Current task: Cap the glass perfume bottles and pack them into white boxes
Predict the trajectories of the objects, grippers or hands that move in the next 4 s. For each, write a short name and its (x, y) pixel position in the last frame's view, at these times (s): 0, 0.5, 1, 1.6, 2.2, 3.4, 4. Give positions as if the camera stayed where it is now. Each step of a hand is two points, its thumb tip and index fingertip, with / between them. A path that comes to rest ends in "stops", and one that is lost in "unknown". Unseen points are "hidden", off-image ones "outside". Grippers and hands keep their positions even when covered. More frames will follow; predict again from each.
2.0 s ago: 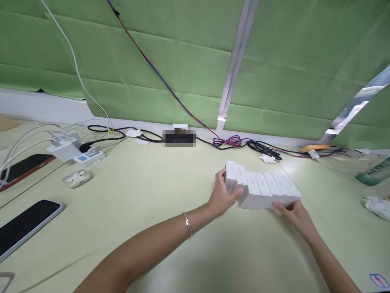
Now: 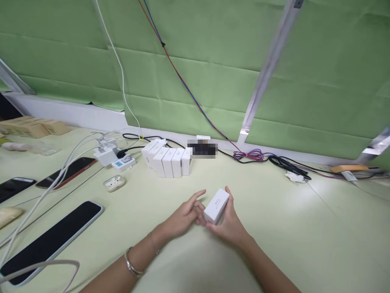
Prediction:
white perfume box with green flower picture: (216, 207) (206, 225) (212, 224) (210, 219) (264, 233) (262, 213) (244, 228)
left hand: (203, 207)/(206, 192) (199, 199)/(203, 205) (203, 213)/(203, 216) (199, 207)/(202, 214) (196, 209)/(198, 204) (239, 245)/(237, 238) (227, 222)/(234, 232)
right hand: (208, 223)/(226, 187) (209, 241)/(206, 200) (214, 239)/(212, 201) (213, 235)/(213, 200) (272, 247)/(263, 213) (263, 215)/(263, 200) (252, 248)/(241, 213)

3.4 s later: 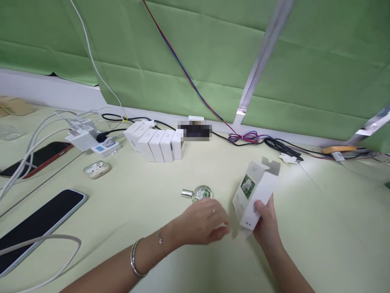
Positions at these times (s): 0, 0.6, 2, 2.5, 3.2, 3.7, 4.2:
white perfume box with green flower picture: (254, 195) (237, 211) (245, 174) (255, 196) (265, 166) stops
round glass perfume bottle with green label: (203, 194) (203, 194) (203, 194) (203, 194) (204, 192) (218, 188) (218, 147)
silver bottle cap: (186, 194) (186, 194) (186, 194) (186, 194) (192, 181) (221, 178) (235, 133)
left hand: (231, 230)/(230, 223) (219, 207)/(226, 217) (186, 177)/(187, 173) (183, 181)/(186, 176) (194, 182)/(197, 182) (219, 192)/(221, 174) (216, 151)/(218, 142)
right hand: (256, 199)/(256, 183) (244, 231)/(234, 197) (253, 178)/(249, 172) (253, 176)/(251, 176) (248, 162)/(246, 155) (220, 181)/(219, 171) (231, 139)/(234, 134)

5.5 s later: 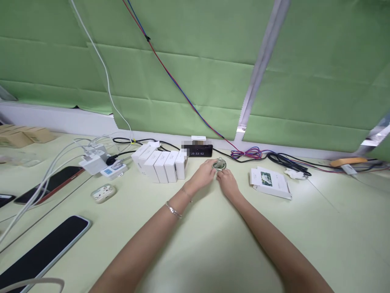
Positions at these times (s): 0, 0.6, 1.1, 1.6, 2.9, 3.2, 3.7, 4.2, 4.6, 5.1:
white perfume box with gold flower picture: (182, 164) (215, 188) (218, 213) (207, 225) (240, 226) (244, 220) (288, 214) (272, 219) (284, 213) (251, 231)
left hand: (213, 168)/(216, 156) (220, 198)/(209, 185) (211, 219)/(207, 204) (199, 217)/(195, 215) (234, 236)/(238, 227) (232, 223)/(232, 218) (226, 214)/(220, 217) (265, 238)/(270, 227) (241, 231)/(248, 234) (225, 250)/(234, 247)
right hand: (218, 177)/(215, 177) (213, 203)/(217, 181) (221, 217)/(210, 192) (209, 245)/(206, 206) (242, 235)/(243, 213) (246, 230)/(247, 213) (282, 225)/(295, 203) (288, 216)/(262, 203) (293, 206)/(282, 199) (251, 217)/(238, 207)

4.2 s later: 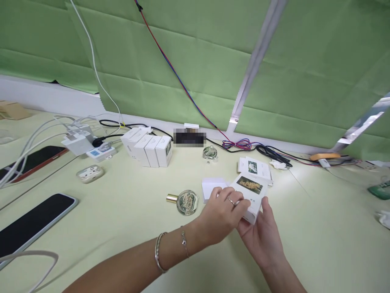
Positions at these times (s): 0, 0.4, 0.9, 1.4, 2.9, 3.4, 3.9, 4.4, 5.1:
white perfume box with gold flower picture: (249, 195) (260, 191) (233, 210) (273, 212) (278, 200) stops
round glass perfume bottle with gold label: (187, 202) (187, 202) (187, 202) (186, 201) (200, 193) (201, 194) (201, 194) (204, 192) (217, 162)
gold bottle cap: (172, 199) (172, 199) (172, 199) hidden (199, 169) (207, 172) (216, 168) (214, 172) (214, 172)
plain white cardboard insert: (213, 188) (213, 188) (217, 195) (255, 200) (266, 210) stops
left hand: (243, 213)/(248, 203) (224, 209)/(229, 211) (208, 226)/(217, 224) (185, 204)/(186, 191) (202, 173)/(205, 169) (181, 159)/(184, 156) (206, 170)/(209, 169) (207, 169)/(211, 168) (206, 171)/(209, 164)
right hand: (264, 195)/(244, 186) (270, 188)/(262, 183) (234, 200)/(223, 191) (259, 218)/(261, 204) (200, 198)/(200, 191) (211, 182)/(209, 176) (214, 171)/(215, 165) (209, 198)/(209, 191) (219, 167)/(220, 162)

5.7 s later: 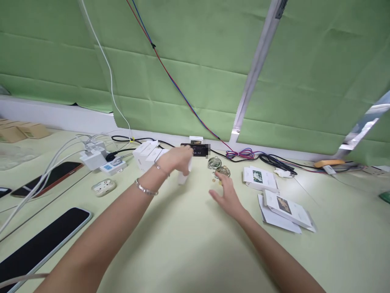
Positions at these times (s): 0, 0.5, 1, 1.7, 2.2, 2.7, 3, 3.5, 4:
white perfume box with white flower picture: (185, 170) (210, 214) (207, 213) (204, 220) (239, 208) (224, 219) (239, 206) (272, 211) (284, 271)
plain white cardboard insert: hidden hidden hidden hidden (190, 209) (183, 205) (183, 205) (183, 205) (191, 209)
left hand: (186, 175)/(191, 159) (198, 196)/(199, 196) (201, 218)/(203, 212) (199, 214)/(198, 201) (177, 190)/(183, 186) (224, 212)/(216, 195) (226, 227)/(215, 196) (212, 221)/(209, 216) (180, 210)/(184, 209)
right hand: (211, 190)/(216, 172) (209, 234)/(207, 198) (209, 230)/(210, 197) (207, 232)/(205, 203) (237, 226)/(238, 196) (230, 220)/(225, 209) (246, 206)/(237, 198) (263, 221)/(265, 216) (296, 251)/(284, 251)

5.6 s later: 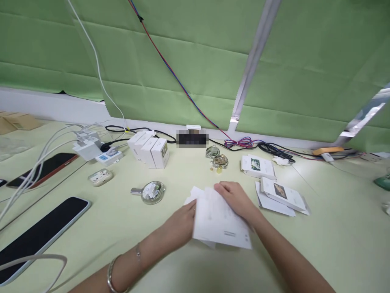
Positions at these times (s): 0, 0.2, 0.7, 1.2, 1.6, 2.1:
white perfume box with white flower picture: (221, 218) (218, 222) (222, 222) (220, 221) (246, 233) (281, 208)
round glass perfume bottle with white flower label: (152, 192) (152, 192) (152, 192) (152, 192) (152, 192) (166, 190)
plain white cardboard insert: hidden (219, 252) (218, 249) (228, 201) (254, 216) hidden
right hand: (217, 187)/(222, 200) (214, 196)/(215, 199) (240, 229)/(230, 217) (232, 216)/(222, 211) (246, 253)/(248, 229) (286, 217)/(280, 202)

